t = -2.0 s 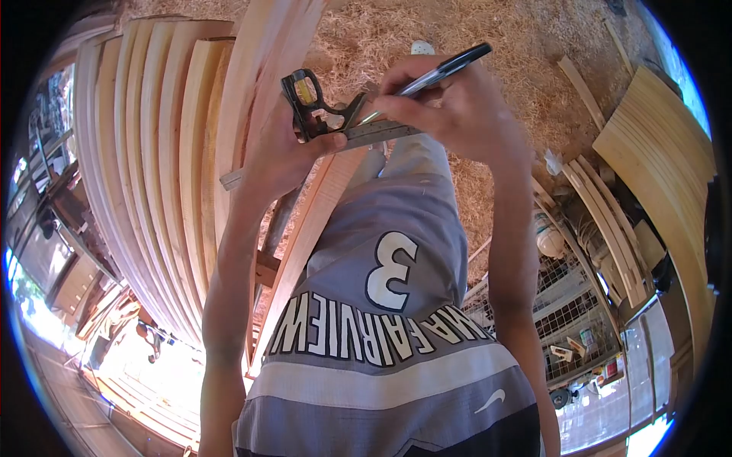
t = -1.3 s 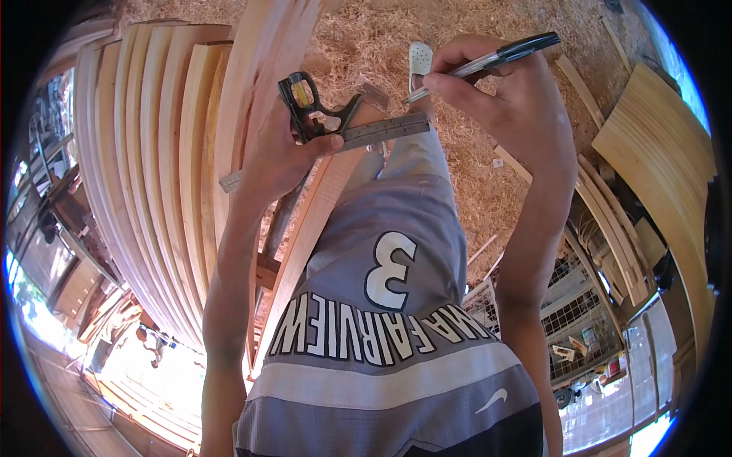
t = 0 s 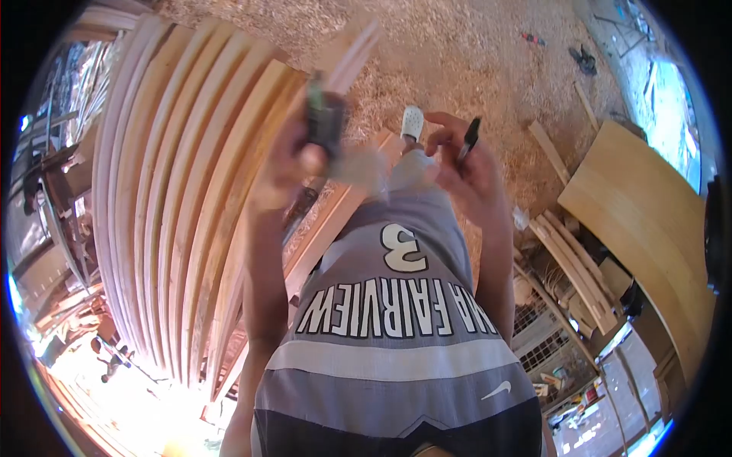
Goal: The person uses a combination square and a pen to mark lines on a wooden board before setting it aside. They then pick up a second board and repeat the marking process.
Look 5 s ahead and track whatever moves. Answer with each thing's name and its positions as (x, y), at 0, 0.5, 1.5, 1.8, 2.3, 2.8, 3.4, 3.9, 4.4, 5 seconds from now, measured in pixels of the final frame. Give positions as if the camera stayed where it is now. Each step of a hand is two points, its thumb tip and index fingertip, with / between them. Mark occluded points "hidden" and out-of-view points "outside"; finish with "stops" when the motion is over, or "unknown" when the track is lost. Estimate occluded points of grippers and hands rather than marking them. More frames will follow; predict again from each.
metal combination square: (328, 137) (416, 204) (419, 185) (419, 188) (420, 188) (418, 190) (417, 189) (439, 196) stops
ballpoint pen with black cap: (469, 142) (448, 223) (450, 163) (465, 165) (469, 158) (470, 159) (467, 156) (426, 58) (395, 58) (364, 105)
long curved wooden board: (323, 232) (323, 232) (283, 239) (289, 238) (294, 232) (297, 231) stops
left hand: (316, 158)/(341, 108) (403, 213)/(399, 157) (373, 179)/(372, 166) stops
right hand: (432, 164)/(433, 126) (440, 206)/(422, 187) (424, 159)/(388, 129) (435, 155)/(401, 137) (436, 149)/(405, 134) (435, 149)/(406, 135) (428, 148)/(405, 135) (420, 87)/(413, 82) (386, 57)/(389, 80) (356, 124)/(363, 123)

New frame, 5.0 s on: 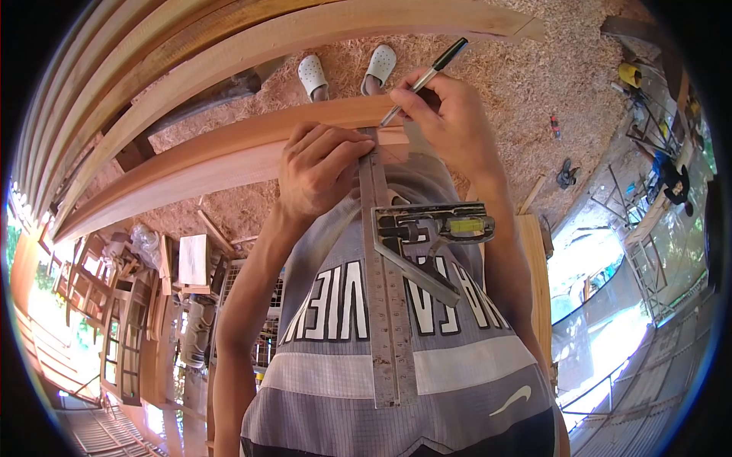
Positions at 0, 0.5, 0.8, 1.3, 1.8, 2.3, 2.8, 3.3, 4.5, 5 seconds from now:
ballpoint pen with black cap: (423, 82) (440, 85) (437, 88) (442, 86) (442, 86) (435, 90) (429, 88) (420, 88) (429, 88) (423, 85)
right hand: (396, 92)/(399, 93) (406, 95)/(413, 97) (403, 97)/(410, 99) (405, 95)/(414, 96) (406, 95)/(414, 97) (403, 101)/(409, 99) (398, 101)/(406, 101) (394, 101)/(402, 101) (400, 101)/(408, 102) (392, 98)/(400, 97)

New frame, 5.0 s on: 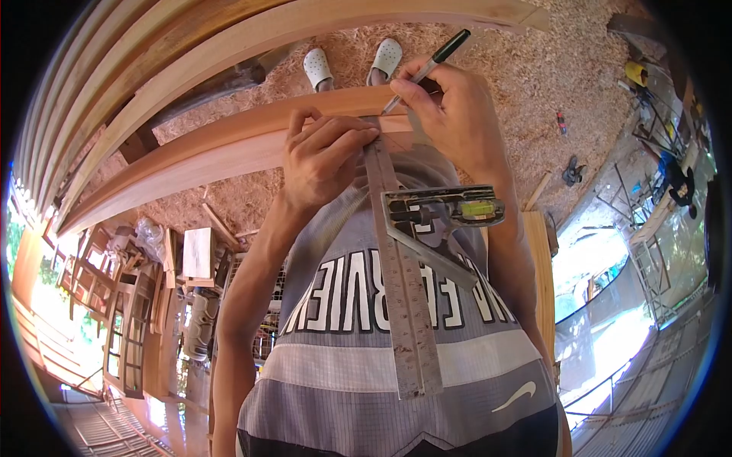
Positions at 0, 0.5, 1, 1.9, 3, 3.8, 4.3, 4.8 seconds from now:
metal combination square: (405, 226) (408, 226) (404, 228) (404, 226) (405, 227) (405, 224) (419, 209) (465, 85)
ballpoint pen with black cap: (426, 71) (419, 69) (425, 69) (417, 69) (416, 70) (423, 71) (553, 104) (478, 114)
long curved wooden board: (231, 146) (230, 147) (230, 148) (231, 147) (230, 147) (229, 146) (195, 141) (195, 141)
left hand: (354, 140)/(369, 135) (353, 141)/(369, 134) (353, 141)/(371, 135) (354, 142)/(371, 134) (353, 143)/(370, 135) (354, 143)/(370, 135) (321, 162)/(332, 159) (304, 145)/(302, 138)
right hand: (394, 84)/(402, 84) (389, 83)/(396, 83) (394, 81)/(402, 81) (387, 82)/(397, 83) (391, 83)/(398, 82) (394, 85)/(402, 87) (528, 115)/(510, 107) (441, 114)/(445, 82)

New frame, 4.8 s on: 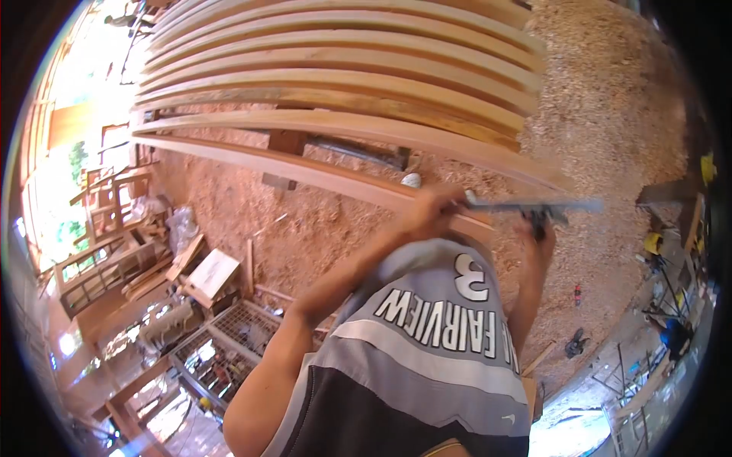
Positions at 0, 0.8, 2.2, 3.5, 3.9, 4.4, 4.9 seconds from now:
metal combination square: (535, 213) (457, 87) (451, 85) (451, 85) (451, 85) (450, 81) (466, 97)
ballpoint pen with black cap: (538, 228) (523, 242) hidden (523, 250) (525, 239) (543, 251) (519, 267)
long curved wooden board: (311, 173) (311, 173) (311, 190) (364, 187) (365, 180) (464, 196) (464, 196)
left hand: (456, 211)/(460, 205) (403, 86)/(394, 69) (331, 209)/(357, 192) (344, 171)/(339, 172) (347, 158)/(339, 162) (459, 100)/(440, 88) (461, 94)/(464, 97)
right hand: (522, 222)/(525, 211) (509, 247)/(516, 237) (486, 266)/(496, 250) (500, 218)/(497, 233) (507, 221)/(509, 231) (534, 251)/(525, 252) (514, 258)/(506, 252)

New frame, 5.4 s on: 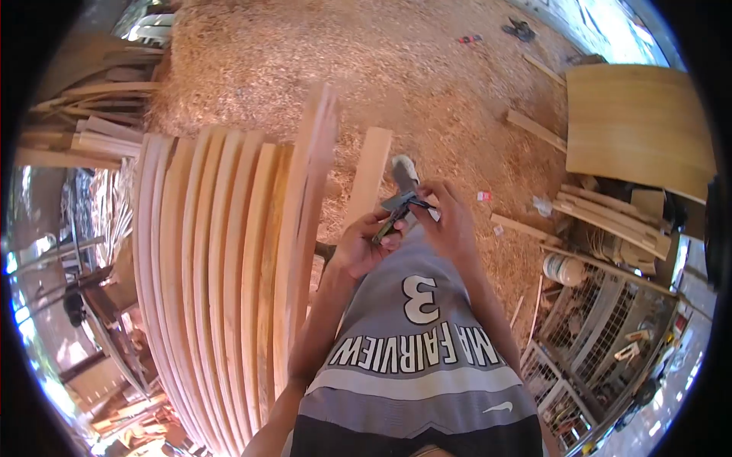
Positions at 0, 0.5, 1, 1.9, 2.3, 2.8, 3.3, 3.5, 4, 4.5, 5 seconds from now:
metal combination square: (400, 203) (415, 180) (392, 184) (386, 189) (389, 191) (389, 190) (389, 186) (390, 187) (391, 188) (393, 190) (379, 178)
ballpoint pen with black cap: (430, 206) (436, 194) (427, 201) (412, 215) (418, 217) (421, 211) (425, 211) (426, 211) (429, 216) (432, 223) (459, 179)
left hand: (384, 222)/(401, 208) (367, 194)/(362, 183) (386, 176)/(350, 146) (379, 182)/(342, 150) (379, 184)/(343, 155) stops
right hand: (412, 203)/(422, 191) (435, 199)/(438, 189) (395, 215)/(401, 205) (396, 212)/(399, 222) (401, 221)/(401, 225) (400, 211)/(402, 229) (403, 210)/(403, 223) (404, 208)/(405, 222) (405, 216)/(406, 226) (409, 226)/(410, 228) (434, 172)/(433, 180)

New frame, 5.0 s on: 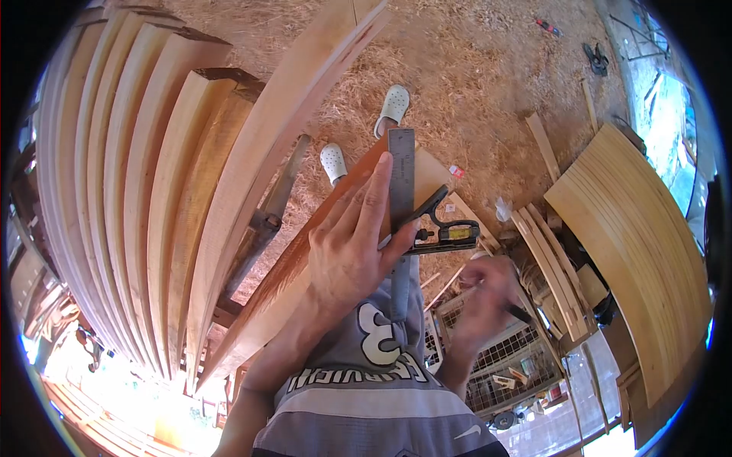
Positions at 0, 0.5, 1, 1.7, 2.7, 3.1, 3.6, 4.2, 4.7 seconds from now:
ballpoint pen with black cap: (507, 305) (466, 244) (462, 241) (463, 236) (498, 229) (473, 152) (460, 141) (538, 100) (474, 147)
left hand: (408, 223)/(381, 155) (410, 229)/(382, 160) (412, 230)/(384, 161) (412, 227)/(386, 157) (411, 216)/(386, 152) (412, 210)/(389, 144) stops
right hand: (489, 274)/(473, 258) (462, 232)/(466, 211) (456, 232)/(459, 209) (456, 220)/(459, 200) (479, 211)/(475, 195) (447, 176)/(446, 167) (442, 175)/(441, 173) (500, 108)/(482, 99) (451, 173)/(448, 177)

